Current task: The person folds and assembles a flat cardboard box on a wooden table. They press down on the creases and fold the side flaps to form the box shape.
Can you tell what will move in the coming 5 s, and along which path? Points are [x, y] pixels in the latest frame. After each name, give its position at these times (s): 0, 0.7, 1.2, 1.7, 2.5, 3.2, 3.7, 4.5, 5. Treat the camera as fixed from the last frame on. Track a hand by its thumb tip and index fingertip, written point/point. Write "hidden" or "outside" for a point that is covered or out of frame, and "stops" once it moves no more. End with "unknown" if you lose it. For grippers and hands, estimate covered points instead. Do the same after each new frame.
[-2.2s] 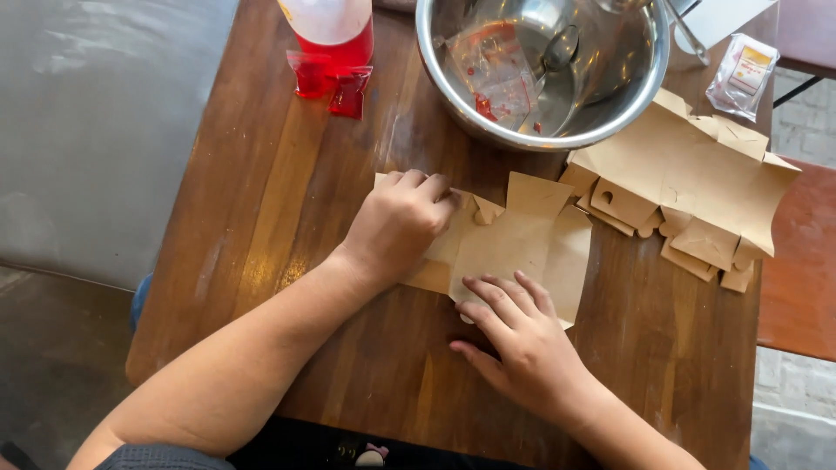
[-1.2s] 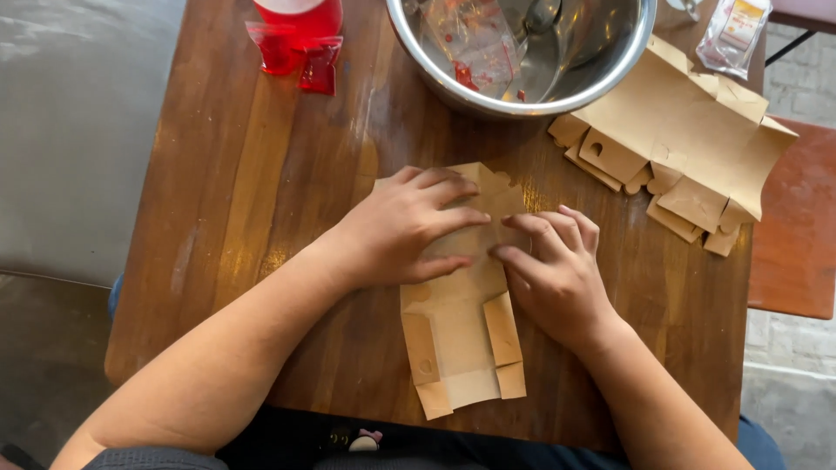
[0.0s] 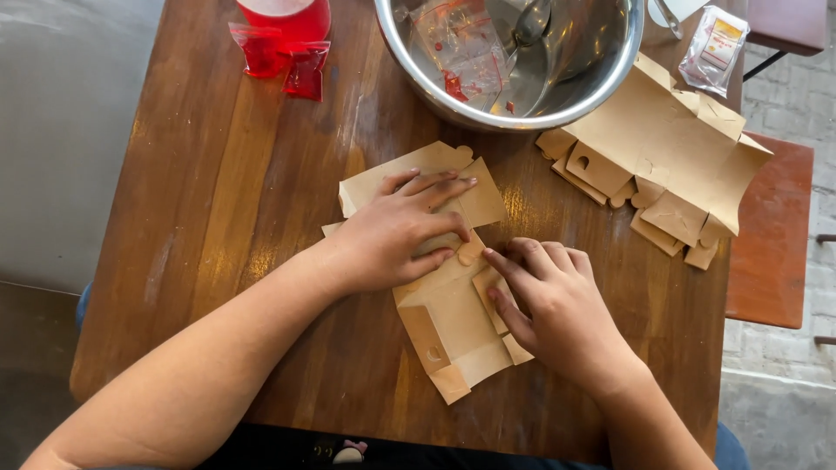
left hand: [450, 255]/[460, 240] [450, 257]/[460, 234] [455, 257]/[465, 237] [457, 257]/[463, 239] [457, 257]/[465, 234] [459, 256]/[466, 223] stops
right hand: [494, 289]/[490, 254] [498, 289]/[487, 253] [490, 287]/[481, 247] [486, 282]/[476, 237] [498, 286]/[481, 252] [485, 284]/[478, 242] [493, 289]/[480, 244] [507, 303]/[490, 259] [484, 279]/[473, 231]

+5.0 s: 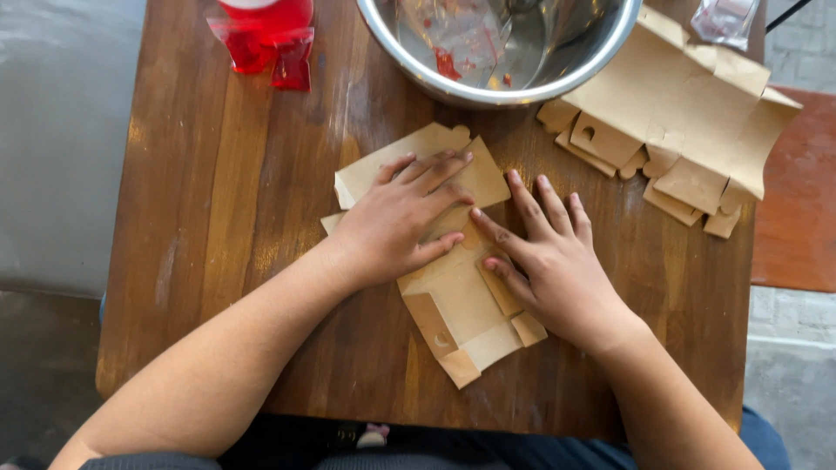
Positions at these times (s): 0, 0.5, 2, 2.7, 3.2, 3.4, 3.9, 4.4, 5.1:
left hand: [461, 240]/[465, 205] [461, 241]/[463, 206] [457, 240]/[459, 225] [459, 241]/[462, 214] [458, 241]/[458, 224] [458, 241]/[460, 220] [458, 240]/[460, 220] [458, 240]/[459, 221] [459, 240]/[461, 213]
right hand: [485, 263]/[471, 215] [507, 278]/[486, 239] [501, 272]/[483, 234] [481, 266]/[470, 212] [502, 277]/[487, 240] [486, 268]/[472, 220] [494, 272]/[479, 227] [497, 274]/[479, 229] [483, 263]/[468, 212]

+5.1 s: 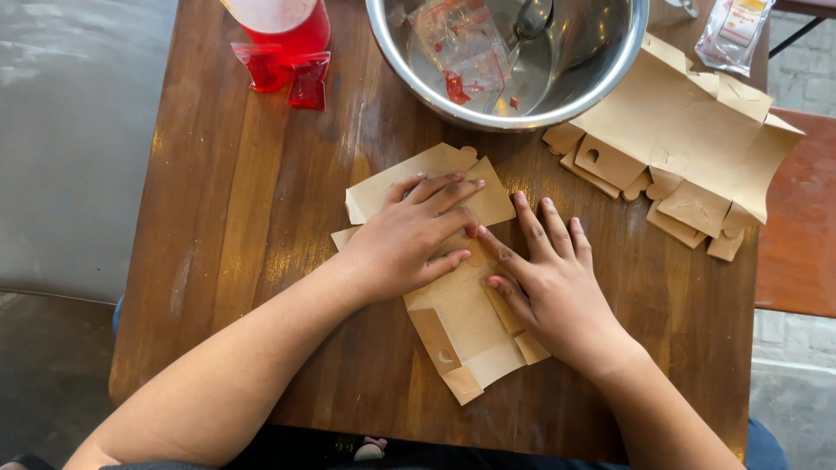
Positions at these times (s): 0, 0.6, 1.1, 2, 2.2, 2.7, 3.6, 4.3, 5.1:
right hand: [490, 277]/[477, 227] [511, 294]/[494, 256] [486, 276]/[475, 224] [500, 284]/[485, 240] [489, 277]/[476, 226] [505, 286]/[488, 243] [489, 277]/[477, 227] [504, 292]/[494, 250] [501, 291]/[488, 246]

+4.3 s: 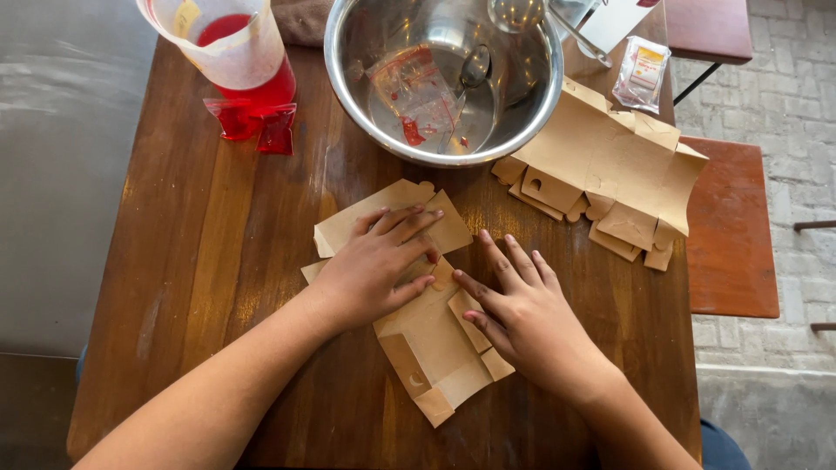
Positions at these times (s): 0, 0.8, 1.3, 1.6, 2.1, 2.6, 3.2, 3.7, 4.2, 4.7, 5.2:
left hand: [432, 281]/[428, 264] [428, 282]/[429, 263] [430, 283]/[429, 261] [429, 283]/[431, 253] [430, 284]/[429, 262] [428, 283]/[428, 258] [430, 283]/[428, 255] [431, 282]/[428, 256] [429, 284]/[429, 252] [430, 282]/[429, 255] [431, 284]/[426, 246]
right hand: [465, 315]/[453, 276] [462, 314]/[448, 273] [455, 311]/[443, 267] [447, 305]/[433, 257] [469, 319]/[455, 284] [449, 312]/[437, 262] [457, 318]/[445, 271] [462, 322]/[452, 282] [445, 307]/[435, 261] [467, 306]/[452, 283] [440, 265]/[469, 240]

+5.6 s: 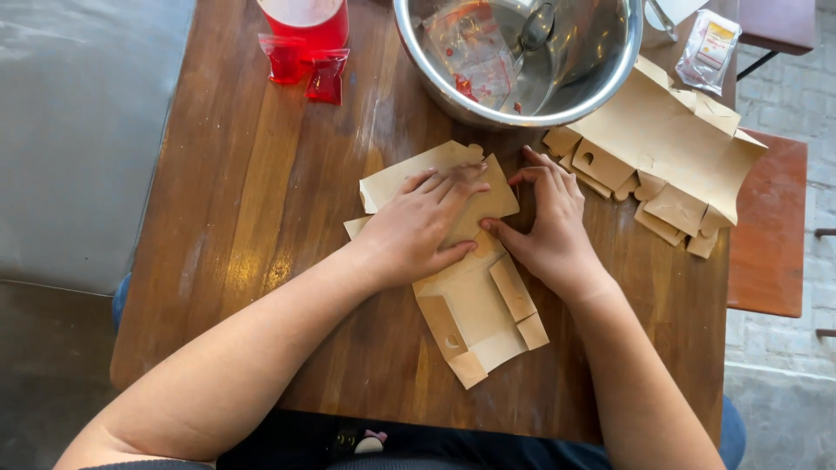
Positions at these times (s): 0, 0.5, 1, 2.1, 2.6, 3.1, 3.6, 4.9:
right hand: [480, 219]/[517, 182] [490, 237]/[519, 183] [480, 215]/[510, 175] [482, 214]/[507, 173] [496, 239]/[516, 185] [485, 220]/[512, 174] [495, 233]/[516, 186] [503, 246]/[522, 190]

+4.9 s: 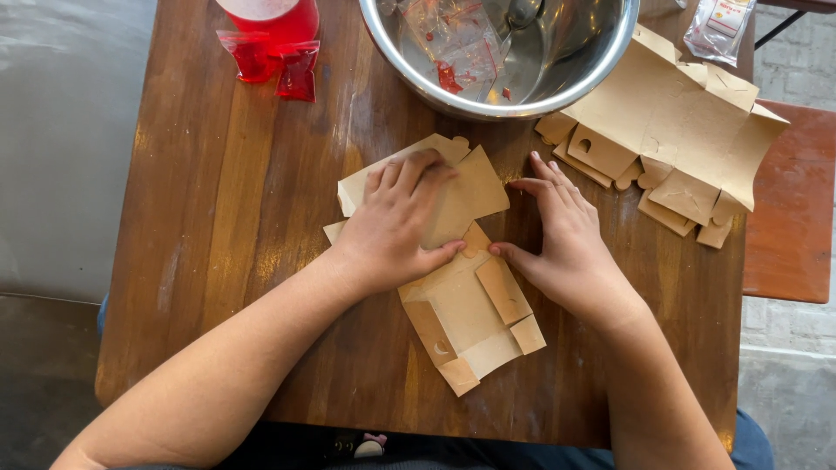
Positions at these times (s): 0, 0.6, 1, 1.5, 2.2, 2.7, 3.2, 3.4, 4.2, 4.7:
flat brown cardboard box blank: [434, 256] [433, 254] [433, 256] [431, 254] [433, 254] [432, 254] [430, 255] [430, 255] [510, 257] [497, 258]
left hand: [464, 248]/[456, 178] [466, 248]/[442, 170] [467, 248]/[445, 161] [466, 246]/[456, 161] [466, 247]/[456, 163] [466, 246]/[451, 168] [466, 246]/[452, 149] [464, 247]/[453, 150] [443, 199]/[410, 127] [448, 234]/[450, 139]
right hand: [492, 249]/[511, 187] [483, 232]/[472, 210] [486, 238]/[493, 190] [477, 220]/[501, 172] [484, 237]/[505, 182] [484, 233]/[501, 183] [483, 240]/[498, 188] [475, 230]/[497, 182] [540, 235]/[540, 196] [540, 261]/[558, 227]

